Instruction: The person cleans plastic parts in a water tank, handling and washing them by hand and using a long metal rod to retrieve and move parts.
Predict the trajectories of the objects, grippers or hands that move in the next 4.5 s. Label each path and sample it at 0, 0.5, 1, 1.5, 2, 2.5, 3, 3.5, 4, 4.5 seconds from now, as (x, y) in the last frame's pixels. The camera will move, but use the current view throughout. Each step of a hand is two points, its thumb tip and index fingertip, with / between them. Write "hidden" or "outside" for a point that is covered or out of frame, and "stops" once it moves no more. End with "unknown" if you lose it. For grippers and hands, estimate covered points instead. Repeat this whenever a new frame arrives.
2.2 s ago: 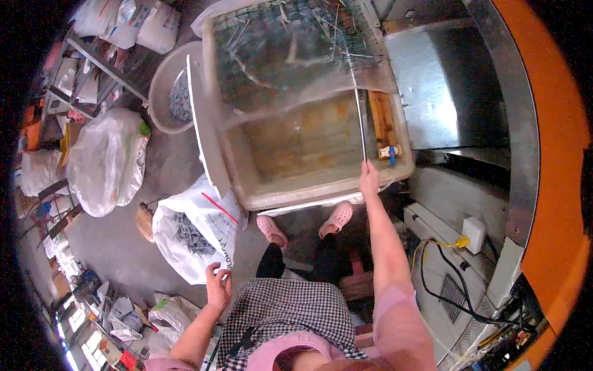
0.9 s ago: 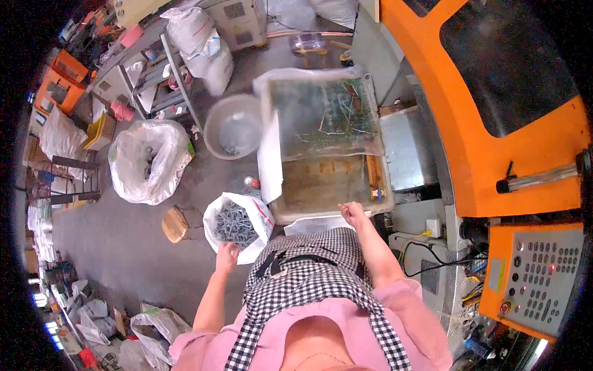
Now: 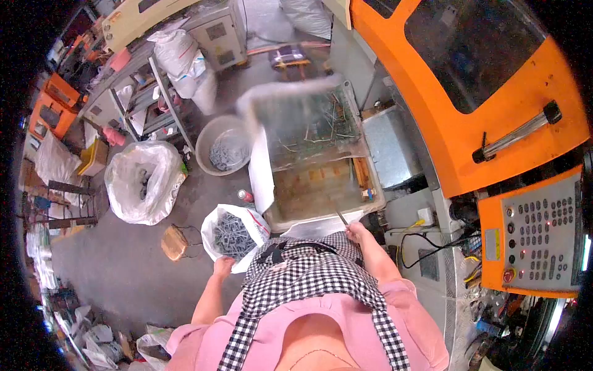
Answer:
long metal rod: (339, 214) (350, 215) (350, 218) (344, 213) (347, 209) (378, 213) (385, 208) (391, 206) stops
left hand: (233, 262)/(231, 262) (244, 270)/(243, 271) (241, 266)/(240, 266) (235, 266)/(235, 266) (235, 267)/(235, 267) (245, 251)/(245, 251) (284, 209)/(284, 209) (287, 208)/(286, 208) (286, 209)/(285, 210) (291, 207)/(289, 208)
right hand: (345, 225)/(345, 228) (359, 232)/(357, 235) (360, 240)/(360, 241) (354, 240)/(358, 246) (366, 249)/(371, 248) (377, 246)/(380, 247) (381, 244)/(383, 246) (385, 243)/(387, 244) stops

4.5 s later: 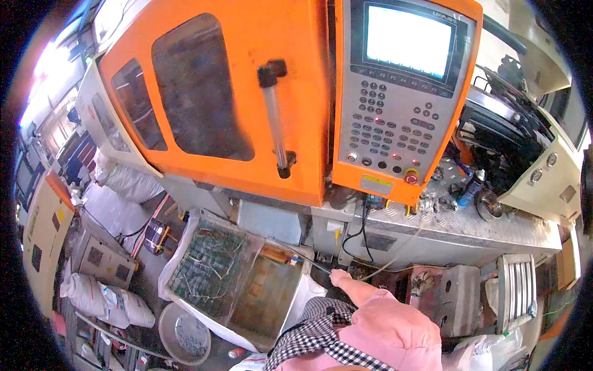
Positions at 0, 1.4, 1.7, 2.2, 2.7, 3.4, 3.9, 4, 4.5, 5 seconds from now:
long metal rod: (304, 256) (302, 255) (290, 264) (227, 301) (239, 313) stops
blue-grey plastic part with curved handle: hidden hidden hidden (242, 284) (254, 291) (259, 300) (262, 301) (263, 301) (269, 304) (272, 310)
thin grey plastic sprue: hidden hidden hidden hidden hidden hidden hidden hidden (258, 306) (255, 318)
left hand: (252, 332)/(252, 333) outside (269, 368)/(268, 370) (272, 312)/(271, 317) (268, 342)/(267, 345) (266, 301)/(257, 299) (267, 302)/(257, 299) (267, 301)/(256, 298) (257, 310)/(256, 309) (253, 321)/(255, 321)
right hand: (330, 277)/(334, 276) (332, 274)/(335, 272) (326, 281)/(328, 279) (275, 317)/(275, 316) (264, 291)/(256, 286) (257, 296)/(259, 296) (259, 297)/(261, 296) (259, 296)/(262, 295) (260, 302)/(258, 295) (254, 307)/(254, 302)

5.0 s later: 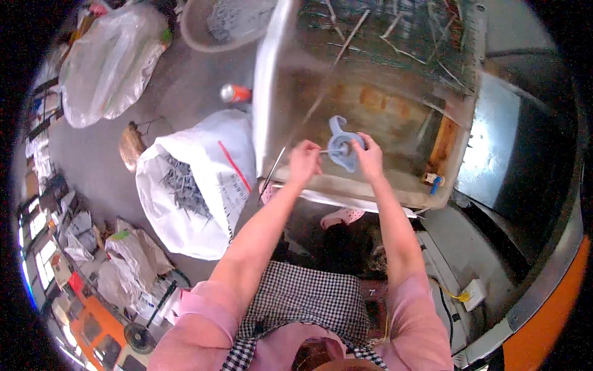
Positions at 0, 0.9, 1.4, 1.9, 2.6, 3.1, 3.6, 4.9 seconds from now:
long metal rod: (315, 104) (321, 90) (325, 94) (400, 173) (417, 208) (407, 137) (413, 129) (428, 139)
blue-grey plastic part with curved handle: (344, 147) (376, 103) (376, 103) (376, 103) (373, 102) hidden hidden hidden
left hand: (315, 149)/(318, 151) (166, 226)/(155, 219) (189, 243)/(186, 236) (205, 268)/(204, 261) (234, 294)/(234, 289) (236, 281)/(235, 275) (236, 284)/(235, 278) (249, 282)/(249, 277)
right hand: (351, 140)/(359, 132) (272, 161)/(282, 158) (286, 161)/(297, 158) (390, 287)/(399, 273) (409, 266)/(414, 255) (400, 185)/(400, 179) (405, 187)/(410, 178) (419, 180)/(419, 176)

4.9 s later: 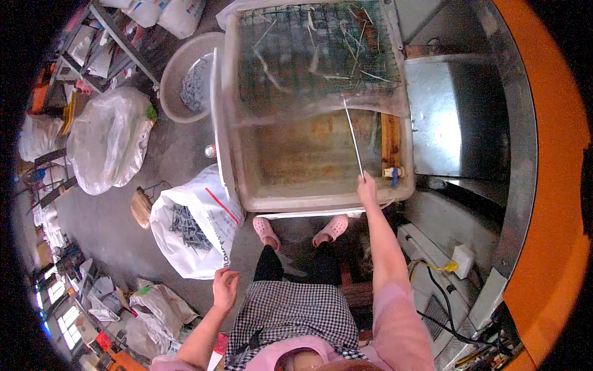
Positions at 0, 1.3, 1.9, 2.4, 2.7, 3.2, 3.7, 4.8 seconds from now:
long metal rod: (354, 139) (347, 150) (323, 140) (327, 205) (263, 153) (251, 162) hidden hidden
left hand: (235, 279)/(235, 276) (227, 284)/(226, 280) (224, 288)/(222, 285) (188, 306)/(187, 303) (176, 309)/(176, 306) (172, 315)/(173, 315) (193, 345)/(194, 343) (188, 344)/(191, 343)
right hand: (361, 175)/(362, 172) (367, 204)/(371, 196) (345, 187)/(347, 182) (359, 301)/(363, 293) (285, 241)/(291, 234) (264, 260)/(276, 249) (291, 254)/(301, 246) (145, 268)/(149, 267)

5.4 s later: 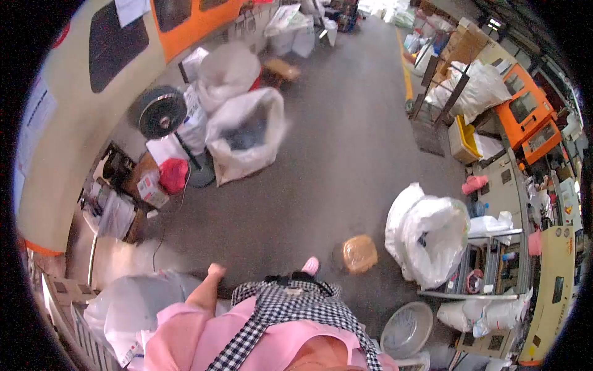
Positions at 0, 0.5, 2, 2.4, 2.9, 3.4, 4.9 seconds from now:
left hand: (226, 269)/(221, 271) (260, 240)/(255, 242) (254, 193)/(250, 197) (264, 154)/(262, 157) (268, 155)/(265, 159) (264, 156)/(262, 161) (263, 158)/(260, 162)
right hand: (349, 320)/(349, 322) (372, 233)/(374, 232) (372, 154)/(375, 156) (374, 163)/(377, 164) (377, 214)/(379, 217) (374, 174)/(373, 180) (373, 197)/(374, 199)

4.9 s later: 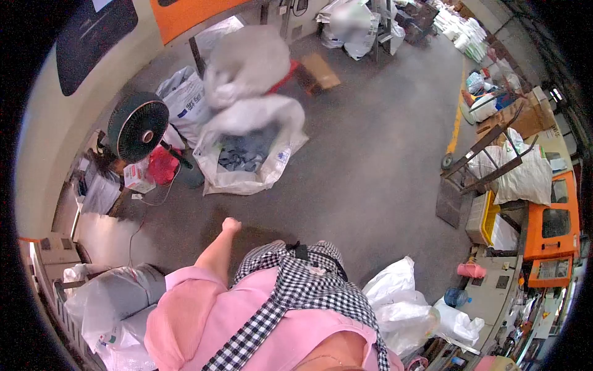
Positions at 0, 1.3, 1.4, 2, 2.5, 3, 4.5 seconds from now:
left hand: (240, 224)/(236, 225) (247, 222)/(242, 228) (246, 224)/(241, 229) (241, 223)/(237, 224) (243, 217)/(241, 215) (272, 210)/(270, 209) (332, 313)/(338, 308)
right hand: (349, 295)/(350, 296) (347, 297)/(348, 297) (348, 298)/(348, 298) (349, 293)/(349, 297) (339, 306)/(341, 306) (324, 329)/(322, 332) (205, 304)/(200, 296)

